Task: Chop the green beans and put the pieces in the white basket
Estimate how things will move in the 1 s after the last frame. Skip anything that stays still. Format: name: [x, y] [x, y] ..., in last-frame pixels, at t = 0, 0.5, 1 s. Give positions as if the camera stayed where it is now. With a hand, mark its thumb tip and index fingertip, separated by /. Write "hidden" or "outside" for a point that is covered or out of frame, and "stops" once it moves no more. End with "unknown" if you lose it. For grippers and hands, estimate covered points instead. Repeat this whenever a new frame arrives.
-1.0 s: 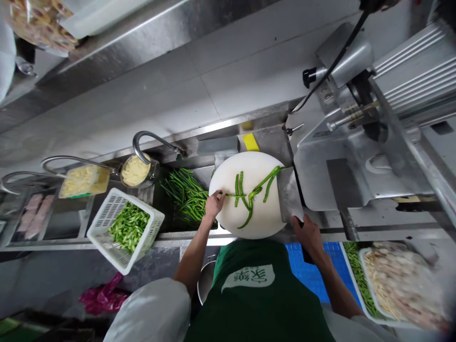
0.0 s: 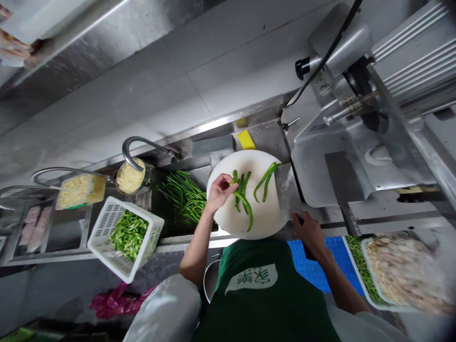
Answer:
long curved green bean: [246, 202] [221, 197] [223, 195]
left hand: [237, 185]/[230, 183] [236, 184]/[233, 183] [262, 185]/[263, 184]

